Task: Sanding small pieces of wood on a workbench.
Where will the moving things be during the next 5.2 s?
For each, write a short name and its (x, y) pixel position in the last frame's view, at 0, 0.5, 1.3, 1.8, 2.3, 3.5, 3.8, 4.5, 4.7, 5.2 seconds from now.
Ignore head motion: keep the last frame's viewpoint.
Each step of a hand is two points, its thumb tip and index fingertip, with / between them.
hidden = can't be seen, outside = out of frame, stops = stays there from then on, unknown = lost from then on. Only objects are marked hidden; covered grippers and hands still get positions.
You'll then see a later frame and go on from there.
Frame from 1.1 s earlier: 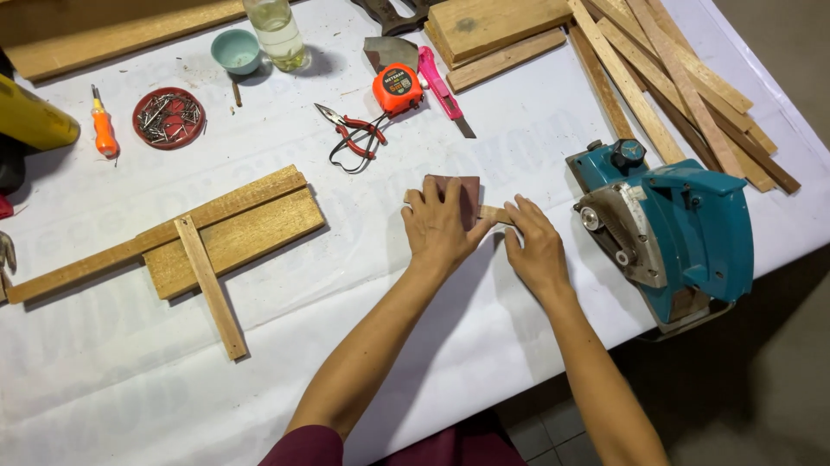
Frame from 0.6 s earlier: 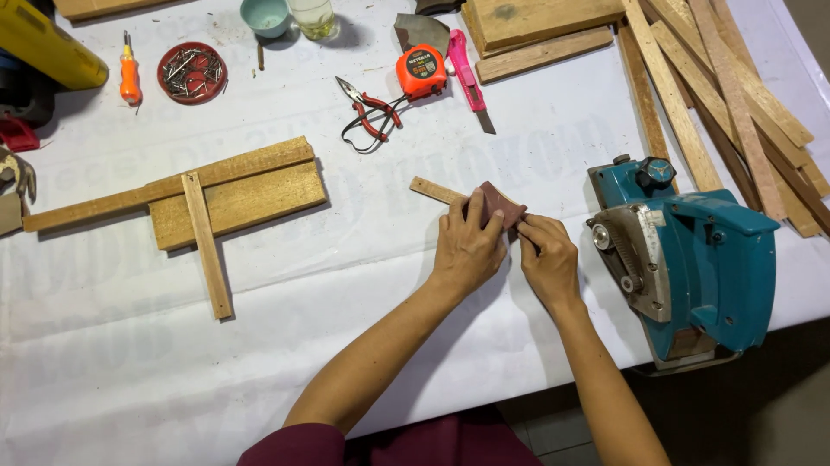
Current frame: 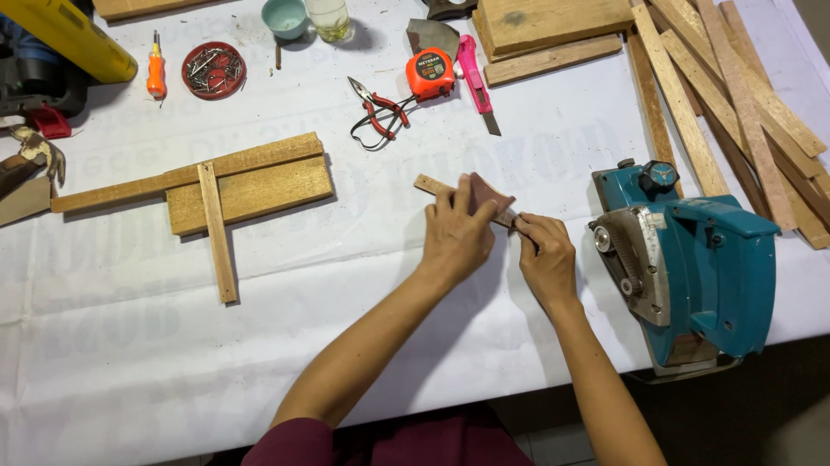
reddish-brown sandpaper: (485, 199) (427, 177) (423, 174) (433, 183) (475, 204) (422, 186) (433, 190) (403, 187) (476, 208) (394, 187)
short thin wooden strip: (475, 206) (473, 204) (469, 207) (466, 207) (457, 201) (458, 202) (456, 203) (451, 201) stops
left hand: (476, 224)/(499, 199) (427, 203)/(435, 184) (425, 200)/(430, 178) (434, 206)/(445, 181) (475, 230)/(482, 204) (423, 213)/(427, 186) (433, 219)/(439, 192) (406, 214)/(412, 190) (479, 237)/(479, 208) (398, 212)/(403, 190)
right hand: (523, 232)/(516, 220) (524, 230)/(517, 220) (519, 232)/(512, 211) (508, 224)/(503, 214) (514, 225)/(510, 217) (502, 232)/(498, 208) (498, 234)/(501, 209) (501, 235)/(500, 209) (500, 234)/(497, 216) (503, 231)/(500, 207)

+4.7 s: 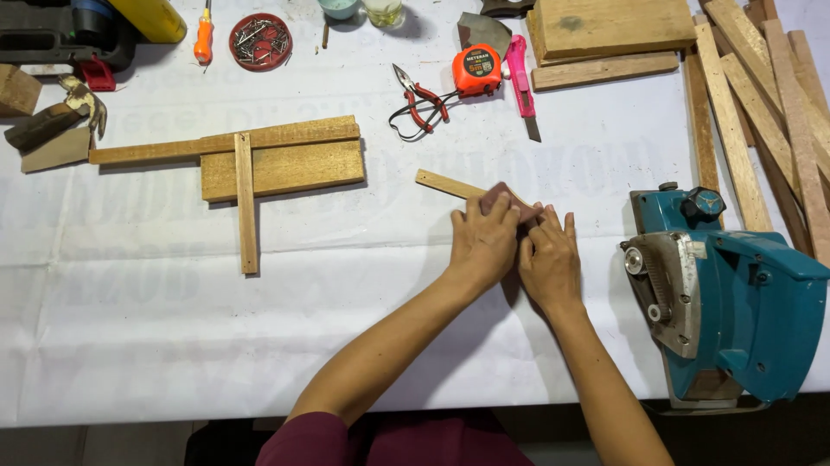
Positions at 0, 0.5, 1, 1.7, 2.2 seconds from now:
reddish-brown sandpaper: (507, 206) (426, 174) (459, 185) (469, 211) (455, 211)
left hand: (506, 235)/(510, 206) (427, 200)/(434, 179) (462, 209)/(464, 191) (459, 236)/(458, 166) (457, 237)/(451, 181)
right hand: (528, 235)/(527, 217) (532, 232)/(531, 208) (530, 232)/(527, 210) (502, 215)/(504, 193) (481, 216)/(473, 192)

